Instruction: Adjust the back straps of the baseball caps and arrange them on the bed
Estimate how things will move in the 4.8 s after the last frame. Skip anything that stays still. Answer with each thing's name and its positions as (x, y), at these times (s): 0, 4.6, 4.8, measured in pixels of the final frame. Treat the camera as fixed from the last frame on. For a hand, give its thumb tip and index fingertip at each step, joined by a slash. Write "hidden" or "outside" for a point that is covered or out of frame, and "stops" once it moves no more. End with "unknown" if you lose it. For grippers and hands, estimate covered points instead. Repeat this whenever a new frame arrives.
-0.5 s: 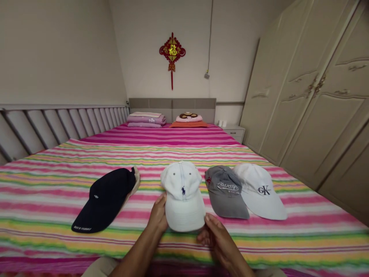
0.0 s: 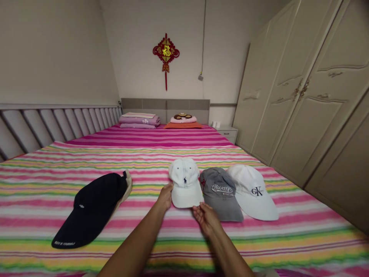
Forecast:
white baseball cap with polo logo: (186, 183) (178, 199) (178, 199)
navy baseball cap: (91, 209) (92, 210) (99, 215)
left hand: (178, 184)/(176, 184) (82, 212)/(77, 216) (83, 225)/(91, 213)

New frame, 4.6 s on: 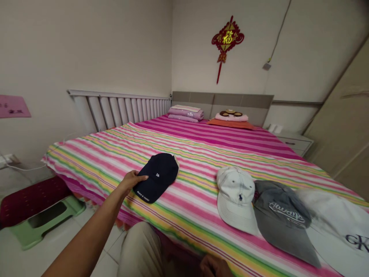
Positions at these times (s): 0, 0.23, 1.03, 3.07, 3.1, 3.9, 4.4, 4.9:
navy baseball cap: (157, 177) (166, 183) (193, 243) (195, 244) (196, 244) (209, 253) (215, 256) outside
left hand: (149, 176)/(145, 177) (153, 186)/(156, 179) (172, 251)/(174, 237) unknown

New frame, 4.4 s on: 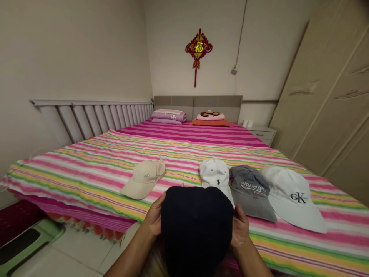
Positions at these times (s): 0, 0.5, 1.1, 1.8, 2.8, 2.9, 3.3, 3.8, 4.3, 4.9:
navy baseball cap: (197, 229) (198, 243) (198, 254) (202, 259) (212, 268) (212, 268) (212, 265) (211, 265) (212, 267) (212, 269)
left hand: (167, 194)/(177, 195) (167, 216)/(177, 208) (183, 216)/(190, 207) (192, 209)/(195, 203) (209, 228)/(207, 218) (208, 225)/(205, 216) (200, 213)/(200, 211) (201, 218)/(201, 213) (203, 222)/(203, 216) (204, 226)/(204, 217)
right hand: (231, 202)/(221, 202) (233, 221)/(226, 214) (239, 233)/(231, 232) (229, 210)/(220, 213) (210, 215)/(215, 226) (212, 212)/(215, 227) (215, 216)/(216, 226) (212, 217)/(214, 227) (209, 217)/(210, 226) (210, 220)/(212, 229)

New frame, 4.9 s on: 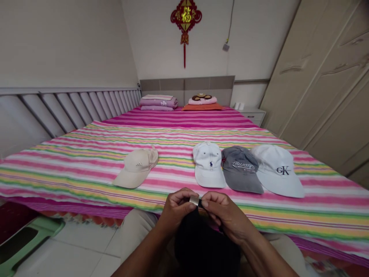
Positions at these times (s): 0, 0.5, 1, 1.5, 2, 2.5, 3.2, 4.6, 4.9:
navy baseball cap: (205, 243) (204, 245) (203, 244) (203, 246) (202, 245) (201, 246) (202, 247) (203, 249) (201, 250)
left hand: (196, 207)/(196, 198) (195, 205)/(196, 200) (195, 205)/(195, 199) (190, 204)/(192, 198) (192, 206)/(192, 200) (190, 206)/(192, 202) (193, 210)/(194, 203) (195, 207)/(196, 206) (182, 188)/(196, 205)
right hand: (202, 201)/(204, 208) (200, 202)/(201, 206) (199, 202)/(202, 199) (200, 201)/(202, 209) (199, 202)/(202, 210) (199, 203)/(200, 210) (201, 203)/(202, 215) (199, 209)/(205, 217) (199, 209)/(205, 218)

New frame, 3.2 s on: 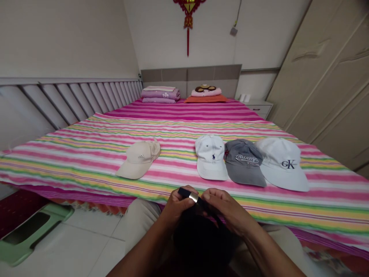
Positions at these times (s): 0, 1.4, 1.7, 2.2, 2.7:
navy baseball cap: (204, 235) (204, 237) (203, 238) (200, 236) (201, 228)
left hand: (195, 200)/(196, 194) (197, 198)/(198, 197) (184, 179)/(197, 196) (190, 196)/(189, 201) (178, 189)/(185, 194)
right hand: (203, 194)/(203, 205) (201, 200)/(206, 208) (201, 200)/(206, 208) (207, 196)/(209, 212) (217, 182)/(216, 187)

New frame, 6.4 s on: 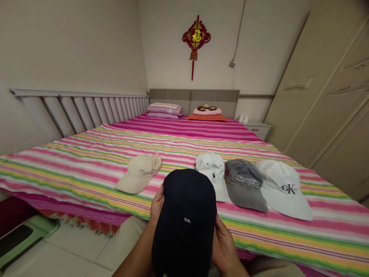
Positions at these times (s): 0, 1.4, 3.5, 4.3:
navy baseball cap: (186, 221) (171, 190) hidden (181, 171)
right hand: (212, 213)/(205, 207) (201, 195)/(192, 194) (213, 213)/(210, 215) (218, 194)/(221, 200)

